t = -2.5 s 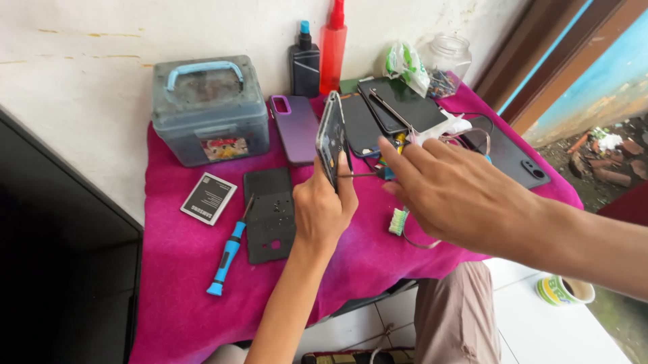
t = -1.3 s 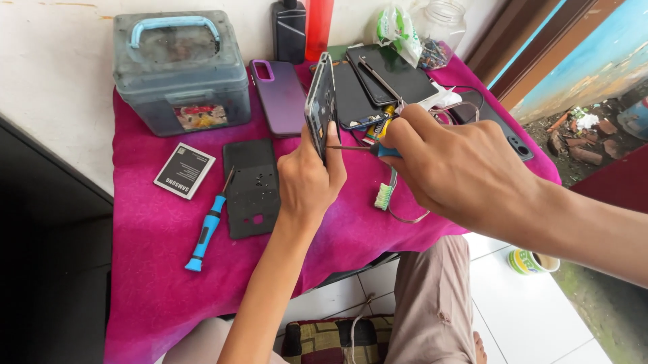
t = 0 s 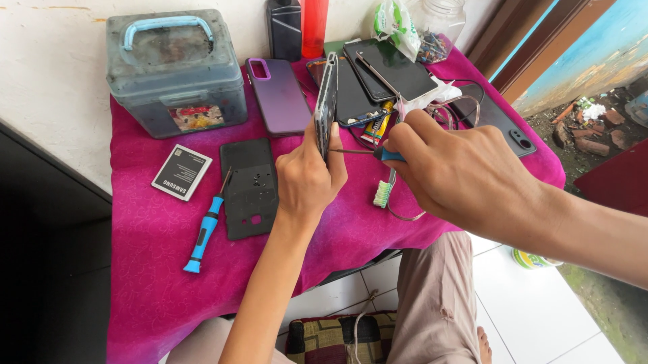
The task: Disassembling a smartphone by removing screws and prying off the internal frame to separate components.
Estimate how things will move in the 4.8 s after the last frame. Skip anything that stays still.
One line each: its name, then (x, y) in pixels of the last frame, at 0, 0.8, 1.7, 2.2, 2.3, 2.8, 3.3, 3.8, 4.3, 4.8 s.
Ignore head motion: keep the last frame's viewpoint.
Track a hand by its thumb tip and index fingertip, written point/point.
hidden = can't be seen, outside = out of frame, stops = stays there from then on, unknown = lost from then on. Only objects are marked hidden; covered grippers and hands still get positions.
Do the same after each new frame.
smartphone with exposed inner frame: (326, 105) (325, 105) (324, 106) (324, 105) (323, 106) (322, 105) (323, 105) (319, 110) (311, 110) (312, 110)
small blue screwdriver: (390, 155) (388, 156) (389, 156) (388, 156) (388, 156) (389, 156) (389, 157) (378, 164) (372, 150) (372, 154)
right hand: (397, 155)/(409, 148) (394, 156)/(404, 149) (394, 157)/(407, 151) (396, 157)/(407, 151) (394, 157)/(409, 153) (383, 176)/(385, 132) (386, 173)/(380, 126) (369, 175)/(402, 201) (422, 164)/(404, 167) (400, 171)/(405, 178)

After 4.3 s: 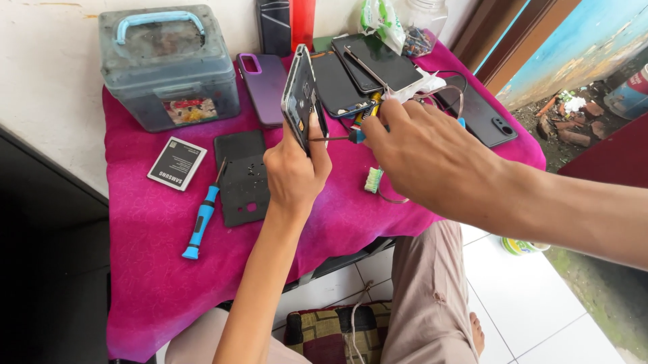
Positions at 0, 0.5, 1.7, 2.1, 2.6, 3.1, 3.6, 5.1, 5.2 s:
smartphone with exposed inner frame: (302, 99) (302, 99) (306, 98) (313, 101) (309, 99) (308, 100) (334, 96) (343, 124) (346, 133)
small blue screwdriver: (360, 135) (361, 139) (363, 146) (366, 146) (365, 145) (369, 142) (377, 145) (428, 170) (438, 140)
left hand: (313, 123)/(301, 105) (313, 122)/(305, 113) (316, 124)/(309, 118) (322, 125)/(310, 112) (317, 124)/(310, 119) (317, 124)/(310, 113) (329, 126)/(317, 97) (339, 120)/(357, 109) (345, 130)/(359, 118)
right hand: (407, 146)/(391, 150) (387, 154)/(392, 161) (362, 153)/(386, 144) (399, 143)/(389, 151) (359, 153)/(379, 141) (368, 149)/(375, 131) (378, 149)/(384, 133) (422, 179)/(415, 165) (420, 137)/(411, 113)

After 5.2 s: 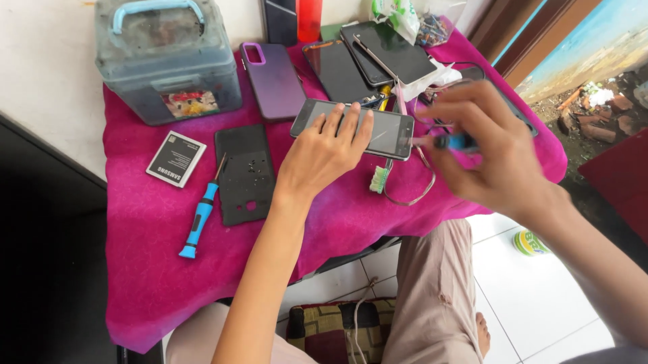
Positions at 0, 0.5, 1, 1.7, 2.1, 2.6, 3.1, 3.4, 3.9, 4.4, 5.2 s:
smartphone with exposed inner frame: (352, 129) (354, 125) (348, 129) (318, 79) (316, 77) (314, 75) (319, 78) stops
small blue screwdriver: (452, 142) (398, 151) (409, 156) (375, 118) (352, 112) (352, 137) (353, 161) stops
left hand: (351, 126)/(366, 114) (348, 123)/(359, 108) (333, 124)/(350, 111) (323, 95)/(314, 115) (322, 111)/(315, 117) (317, 112)/(313, 110) (320, 115)/(316, 111) (324, 115)/(318, 105) (326, 115)/(319, 104) (323, 107)/(321, 106) (326, 112)/(322, 108)
right hand: (431, 138)/(422, 112) (384, 161)/(372, 156) (398, 165)/(371, 155) (364, 122)/(366, 109) (310, 118)/(316, 104) (312, 110)/(313, 105) (313, 116)/(323, 109) (317, 118)/(324, 110) (317, 114)/(324, 109) stops

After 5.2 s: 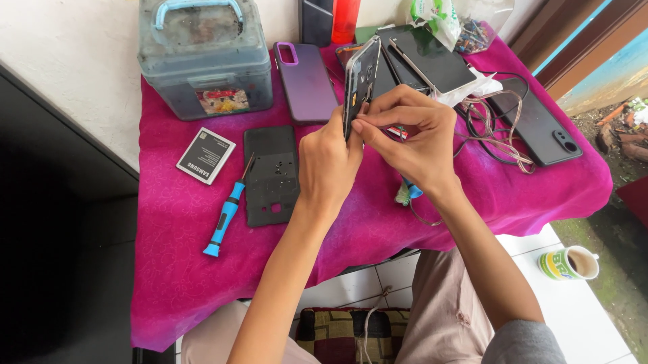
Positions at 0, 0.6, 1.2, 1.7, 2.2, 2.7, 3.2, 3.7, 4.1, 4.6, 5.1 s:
smartphone with exposed inner frame: (360, 87) (362, 89) (357, 94) (358, 113) (363, 115) (370, 105) (370, 105) (369, 99) (373, 93) stops
large blue and black screwdriver: (230, 207) (230, 207) (230, 207) (233, 193) (451, 132) (442, 140) (442, 141) (443, 142) (453, 147) (447, 148) (445, 152)
left hand: (359, 121)/(355, 116) (359, 123)/(357, 116) (355, 125)/(350, 123) (359, 106)/(349, 133) (365, 110)/(358, 125) (372, 111)/(371, 106) (373, 109)/(371, 106) (371, 109)/(370, 99) (373, 114)/(366, 106) stops
right hand: (354, 122)/(357, 118) (355, 122)/(358, 118) (341, 122)/(344, 127) (218, 224)/(222, 246) (473, 143)/(482, 135) (466, 151)/(471, 143) (466, 152)/(472, 145) (462, 147)/(481, 141) (467, 161)/(450, 134) (452, 160)/(449, 135) (449, 166)/(450, 152)

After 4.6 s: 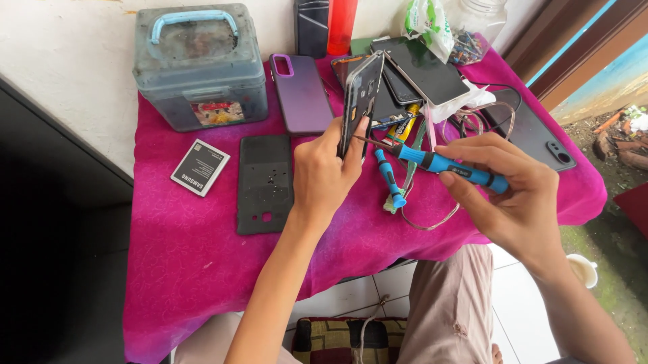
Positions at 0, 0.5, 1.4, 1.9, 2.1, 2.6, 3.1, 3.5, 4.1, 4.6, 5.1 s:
smartphone with exposed inner frame: (361, 106) (364, 106) (363, 107) (361, 110) (363, 109) (363, 114) (340, 108) (350, 109) stops
large blue and black screwdriver: (437, 163) (437, 165) (437, 176) (434, 171) (430, 166) (417, 171) (418, 166) (433, 155) (425, 161) stops
left hand: (363, 127)/(357, 120) (365, 132)/(359, 119) (363, 135)/(359, 119) (360, 134)/(361, 124) (362, 137)/(358, 125) (359, 140)/(353, 126) (343, 135)/(334, 128) (353, 138)/(341, 126) stops
right hand: (441, 176)/(439, 151) (439, 181)/(441, 166) (428, 187)/(447, 165) (421, 187)/(428, 150) (430, 174)/(429, 181) (405, 178)/(424, 209) (388, 171)/(399, 158) (411, 159)/(414, 146) (407, 168)/(406, 144) (427, 172)/(406, 153) (393, 179)/(405, 146)

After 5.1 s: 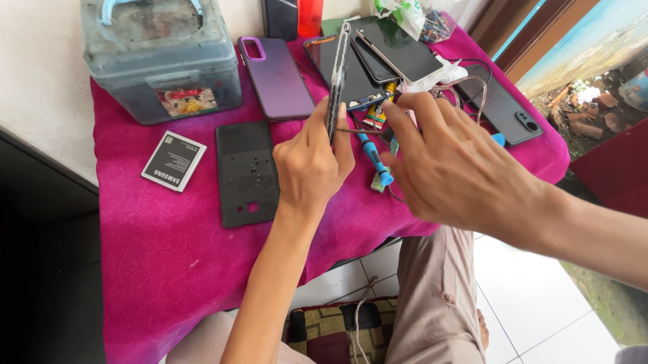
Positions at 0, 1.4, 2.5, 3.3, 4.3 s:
large blue and black screwdriver: (419, 135) (428, 173) (416, 136) (405, 136) (407, 129)
right hand: (386, 153)/(395, 118) (399, 162)/(447, 183) (395, 163)/(396, 117) (419, 146)/(407, 127) (407, 137)/(399, 113)

